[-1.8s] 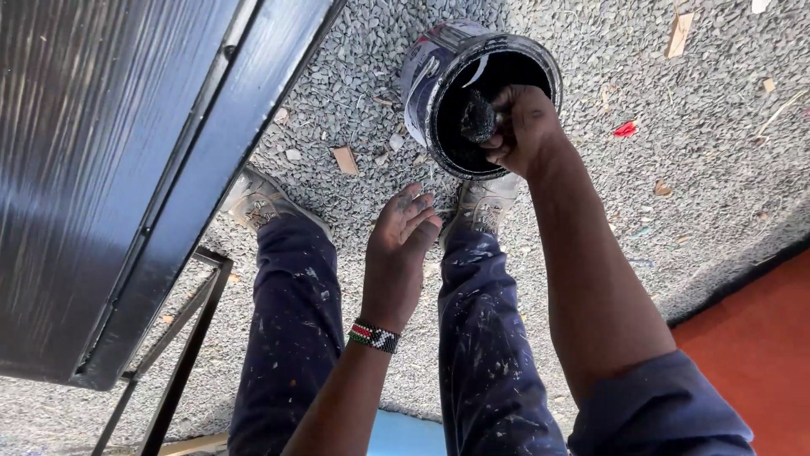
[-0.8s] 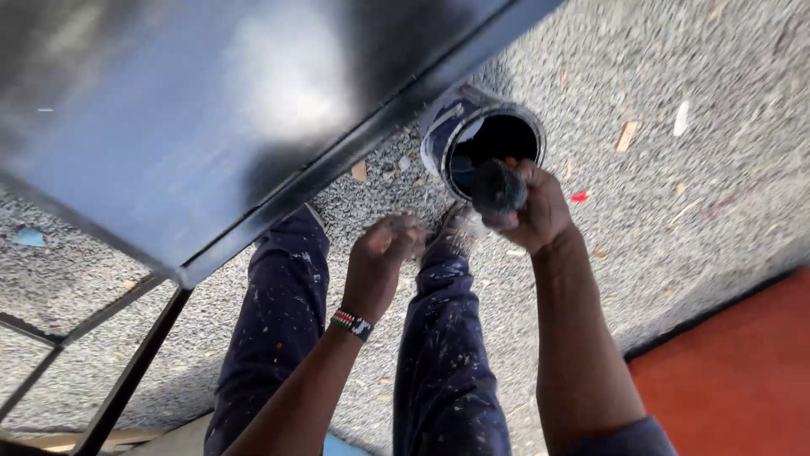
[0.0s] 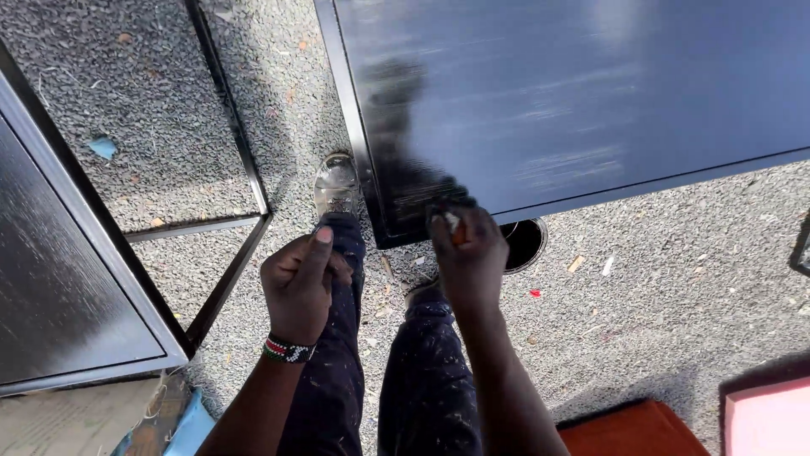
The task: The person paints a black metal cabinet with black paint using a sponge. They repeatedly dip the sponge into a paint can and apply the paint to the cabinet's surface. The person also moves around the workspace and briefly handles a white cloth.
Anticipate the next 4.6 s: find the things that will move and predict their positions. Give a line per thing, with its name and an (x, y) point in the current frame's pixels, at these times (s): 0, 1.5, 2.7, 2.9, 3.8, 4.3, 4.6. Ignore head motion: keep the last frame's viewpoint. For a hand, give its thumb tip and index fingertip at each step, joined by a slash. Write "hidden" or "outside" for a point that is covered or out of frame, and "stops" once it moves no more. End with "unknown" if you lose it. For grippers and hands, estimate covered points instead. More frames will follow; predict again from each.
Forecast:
paint-soaked orange sponge: (453, 224) (625, 183) (597, 173) (659, 148) (512, 247) (498, 243) (489, 240)
left hand: (323, 231)/(346, 269) (295, 181)/(321, 220) (276, 163)/(308, 200) (266, 170)/(297, 210) (501, 295)/(500, 294) (493, 275)/(481, 266) (486, 267)/(477, 261)
right hand: (435, 220)/(448, 218) (614, 174)/(615, 182) (570, 164)/(585, 167) (634, 155)/(655, 144) (506, 248)/(509, 248) (490, 235)/(488, 236) (502, 242)/(502, 244)

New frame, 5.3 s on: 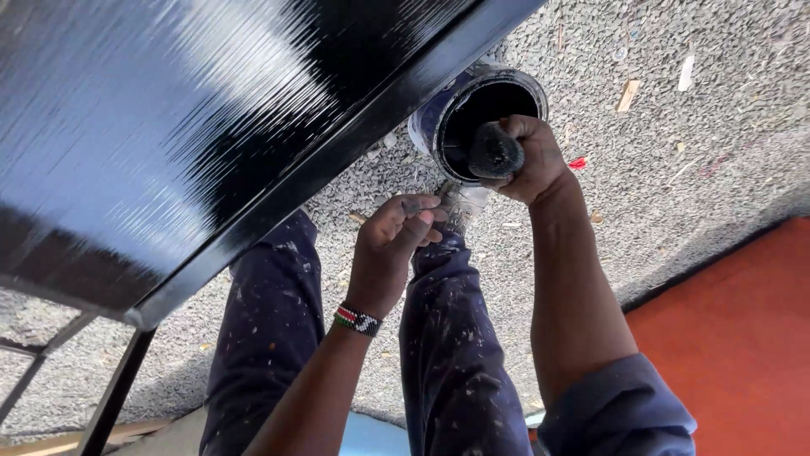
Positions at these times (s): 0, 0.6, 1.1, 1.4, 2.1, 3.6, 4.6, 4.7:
paint-soaked orange sponge: (495, 152) outside (240, 99) outside outside outside hidden hidden
left hand: (428, 212)/(436, 201) outside outside outside unknown
right hand: (501, 138)/(503, 136) outside (219, 98)/(238, 90) outside outside outside (466, 118)/(469, 114) (461, 130)/(462, 116)

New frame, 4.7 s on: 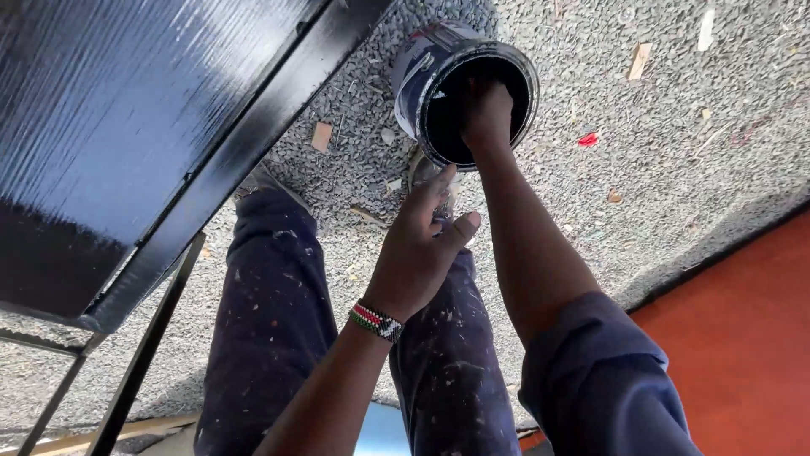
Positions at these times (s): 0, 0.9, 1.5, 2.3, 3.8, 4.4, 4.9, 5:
paint-soaked orange sponge: hidden (455, 112) (467, 120) outside hidden hidden outside hidden
left hand: (479, 213)/(453, 167) (453, 199)/(439, 171) (436, 207)/(436, 188) outside unknown
right hand: (468, 107)/(468, 92) (475, 109)/(472, 110) (475, 110)/(486, 118) outside unknown

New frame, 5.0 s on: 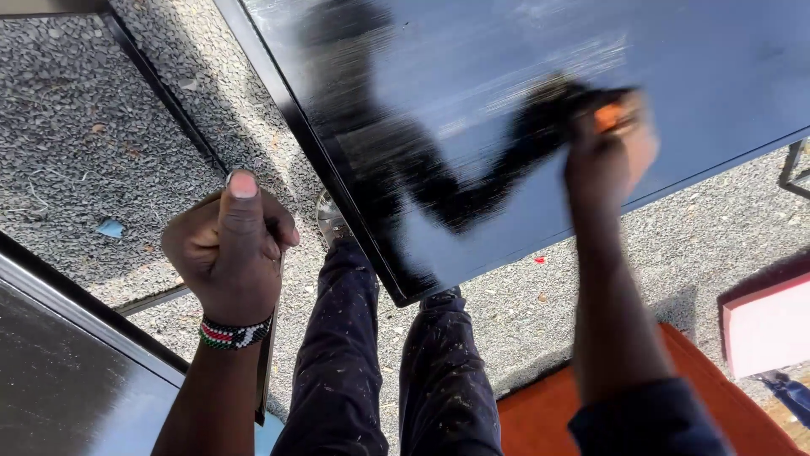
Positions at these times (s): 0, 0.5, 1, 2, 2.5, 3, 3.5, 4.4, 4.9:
paint-soaked orange sponge: (602, 115) (344, 195) (450, 127) (297, 236) (515, 250) (499, 239) (485, 231) (529, 263) (535, 140)
left hand: (244, 187)/(275, 257) (252, 194)/(280, 272) (223, 195)/(268, 266) (312, 339)/(333, 386) (514, 313)/(507, 314) (494, 280)/(481, 270) (491, 274)/(479, 265) (506, 306)/(502, 312) (422, 264)/(432, 312)
right hand: (584, 109)/(597, 108) (343, 194)/(342, 183) (433, 130)/(445, 136) (283, 248)/(296, 224) (513, 257)/(516, 249) (489, 221)/(492, 220) (506, 229)/(499, 232) (538, 265)/(540, 255) (541, 145)/(539, 153)

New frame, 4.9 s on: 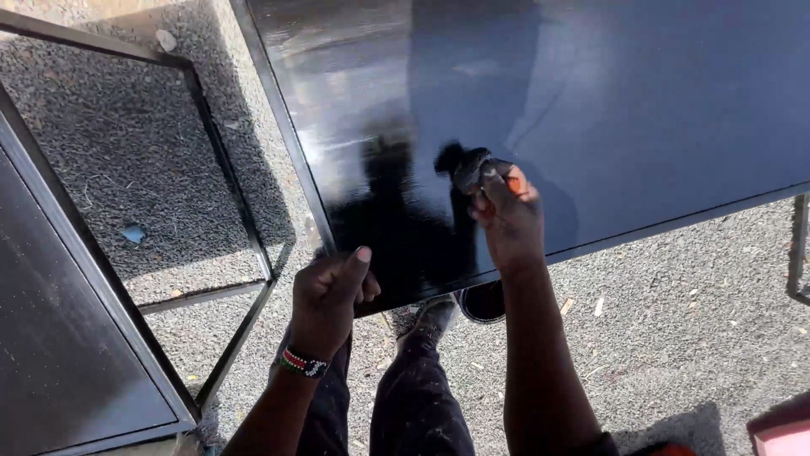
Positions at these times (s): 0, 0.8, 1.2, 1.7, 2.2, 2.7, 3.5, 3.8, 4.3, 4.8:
paint-soaked orange sponge: (483, 174) (519, 137) (292, 186) (580, 105) (559, 99) (364, 137) (506, 55) (311, 97) (357, 196) (498, 340)
left hand: (365, 247)/(370, 297) (249, 126)/(255, 181) (231, 86)/(244, 147) (232, 84)/(247, 145) (199, 71)/(212, 138) (175, 52)/(188, 126) (115, 61)/(144, 133) (106, 77)/(145, 141) (139, 156)/(166, 221) (474, 388)/(439, 415)
right hand: (489, 178)/(486, 184) (493, 147)/(502, 140) (314, 181)/(318, 190) (564, 113)/(569, 125) (539, 105)/(543, 109) (371, 134)/(372, 133) (497, 61)/(509, 65) (313, 101)/(319, 108) (365, 186)/(372, 208) (515, 331)/(500, 326)

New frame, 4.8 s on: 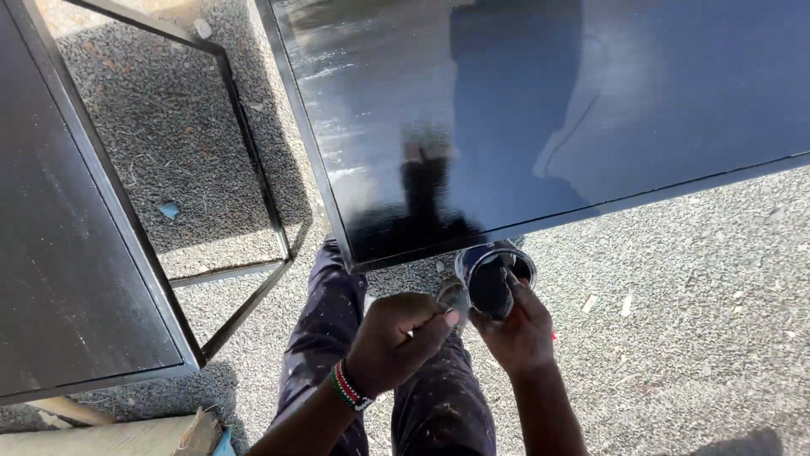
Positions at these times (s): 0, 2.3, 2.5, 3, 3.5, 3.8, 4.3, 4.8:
paint-soaked orange sponge: (491, 289) (498, 388) (435, 438) outside outside outside outside outside
open can of black paint: (496, 270) (362, 397) outside outside outside outside outside outside
left hand: (452, 312)/(417, 338) (359, 421)/(355, 411) outside outside outside outside outside outside
right hand: (509, 280)/(494, 275) (501, 373)/(503, 374) (438, 427)/(442, 433) outside outside outside outside outside

